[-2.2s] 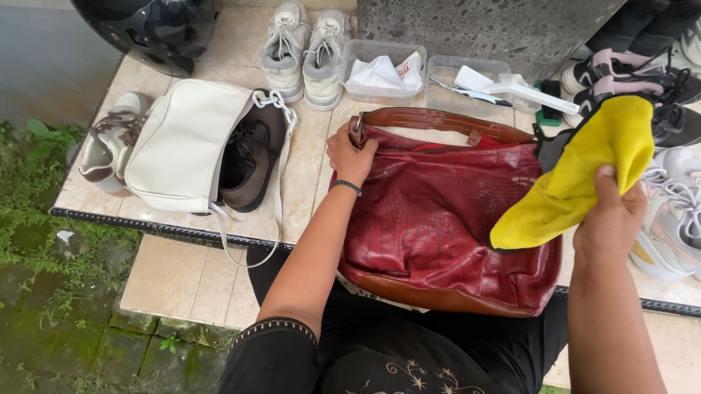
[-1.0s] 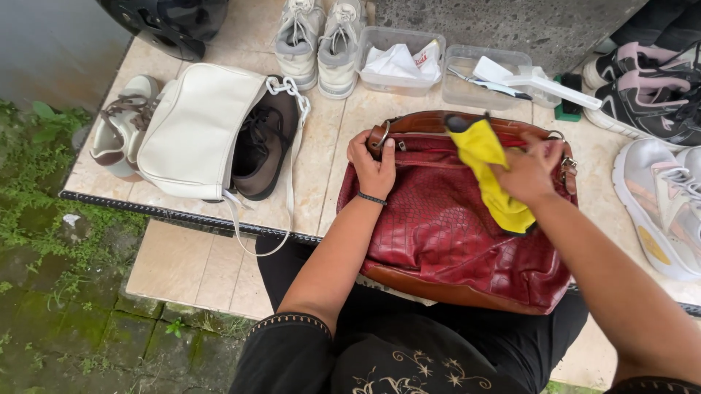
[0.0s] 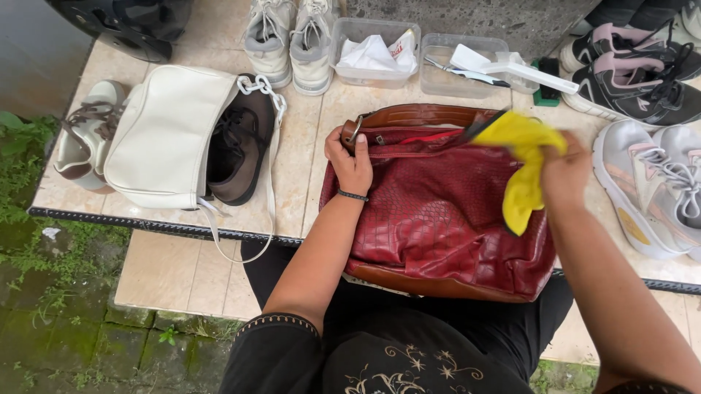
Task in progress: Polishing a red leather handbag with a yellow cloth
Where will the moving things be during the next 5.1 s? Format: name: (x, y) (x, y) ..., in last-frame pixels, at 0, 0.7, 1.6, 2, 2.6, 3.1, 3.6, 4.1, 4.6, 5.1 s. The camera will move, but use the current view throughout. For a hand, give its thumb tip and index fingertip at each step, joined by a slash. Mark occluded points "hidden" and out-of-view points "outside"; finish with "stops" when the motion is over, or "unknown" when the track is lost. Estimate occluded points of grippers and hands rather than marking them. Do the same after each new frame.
yellow polishing cloth: (522, 162) (508, 138) (473, 193) (474, 196) (473, 196) (561, 178) (484, 172) (499, 172) (475, 167) (492, 177)
left hand: (360, 136)/(348, 129) (358, 136)/(347, 128) (369, 118)/(345, 91) (408, 117)/(385, 101) (434, 109)/(429, 88) (445, 158)/(443, 131) (431, 172)/(433, 145) (432, 170)/(434, 154) (432, 168)/(433, 151) (433, 169)/(431, 162)
right hand: (530, 153)/(540, 130) (522, 128)/(526, 114) (458, 195)/(466, 194) (459, 195)/(468, 196) (458, 195)/(467, 196) (590, 164)/(591, 162) (468, 175)/(467, 167) (501, 166)/(507, 150) (467, 158)/(469, 151) (487, 174)/(489, 152)

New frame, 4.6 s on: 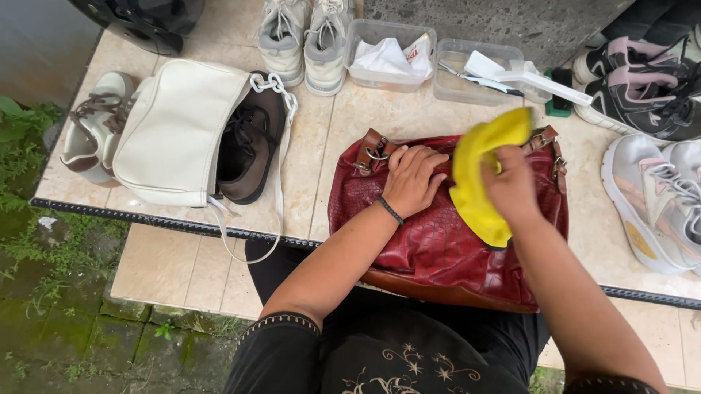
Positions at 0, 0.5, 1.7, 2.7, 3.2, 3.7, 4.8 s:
yellow polishing cloth: (485, 175) (501, 186) (441, 184) (492, 182) (488, 185) (486, 185) (495, 180)
left hand: (443, 175)/(445, 158) (444, 175)/(442, 168) (385, 152)/(382, 137) (385, 147)/(379, 132) (457, 183)/(452, 146) (481, 188)/(479, 170) (522, 159)/(518, 128)
right hand: (478, 166)/(480, 158) (497, 182)/(499, 160) (406, 173)/(407, 158) (462, 191)/(471, 166) (439, 193)/(451, 156) (460, 212)/(464, 207) (464, 215)/(467, 212)

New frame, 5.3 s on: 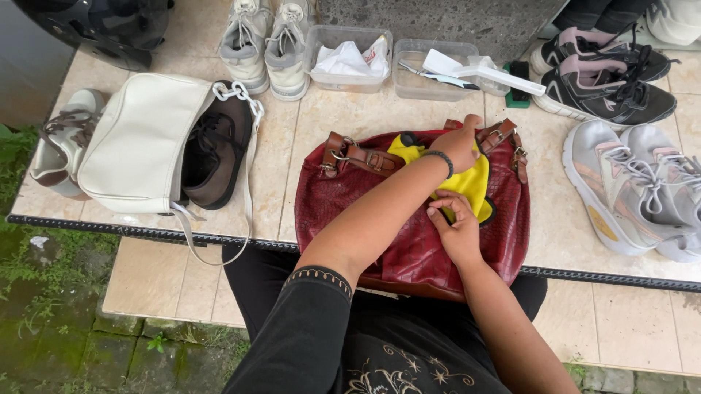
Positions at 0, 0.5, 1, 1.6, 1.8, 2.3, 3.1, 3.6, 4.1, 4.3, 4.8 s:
yellow polishing cloth: (455, 175) (453, 175) (451, 174) (467, 147) (465, 154) (473, 158) (460, 155) (459, 157) (463, 157) (459, 155) (465, 155)
left hand: (479, 150)/(476, 128) (470, 152)/(460, 144) (472, 149)/(470, 127) (448, 175)/(446, 142) (444, 174)/(444, 144) (442, 172)/(440, 148) (438, 168)/(438, 148) stops
right hand: (429, 208)/(431, 205) (431, 207)/(433, 204) (472, 179)/(475, 175) (498, 123)/(505, 112) (479, 119)/(484, 122) (478, 116)/(495, 124) (468, 167)/(465, 143) (468, 168)/(469, 143) (479, 164)/(482, 137) (477, 162)/(473, 143) (481, 159)/(485, 136)

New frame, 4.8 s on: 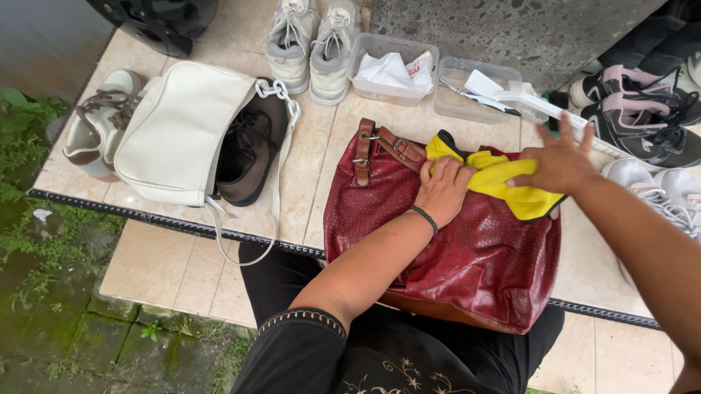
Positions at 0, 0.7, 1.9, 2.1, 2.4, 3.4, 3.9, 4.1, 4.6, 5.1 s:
yellow polishing cloth: (495, 177) (501, 174) (493, 169) (492, 169) (481, 161) (480, 164) (471, 161) (473, 163) (479, 170) (490, 167)
right hand: (511, 183)/(516, 161) (525, 167)/(519, 155) (544, 160)/(530, 146) (539, 157)/(534, 139) (491, 179)/(481, 166) (501, 177)/(489, 165) (489, 181)/(483, 165) (494, 174)/(488, 161) (513, 165)/(512, 154) (528, 169)/(530, 153)

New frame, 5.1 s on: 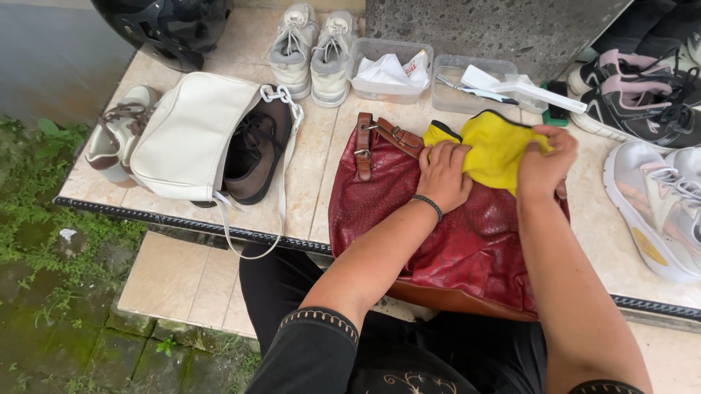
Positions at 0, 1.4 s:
left hand: (465, 176)/(469, 148) (434, 143)/(427, 115)
right hand: (530, 150)/(530, 133) (455, 164)/(468, 149)

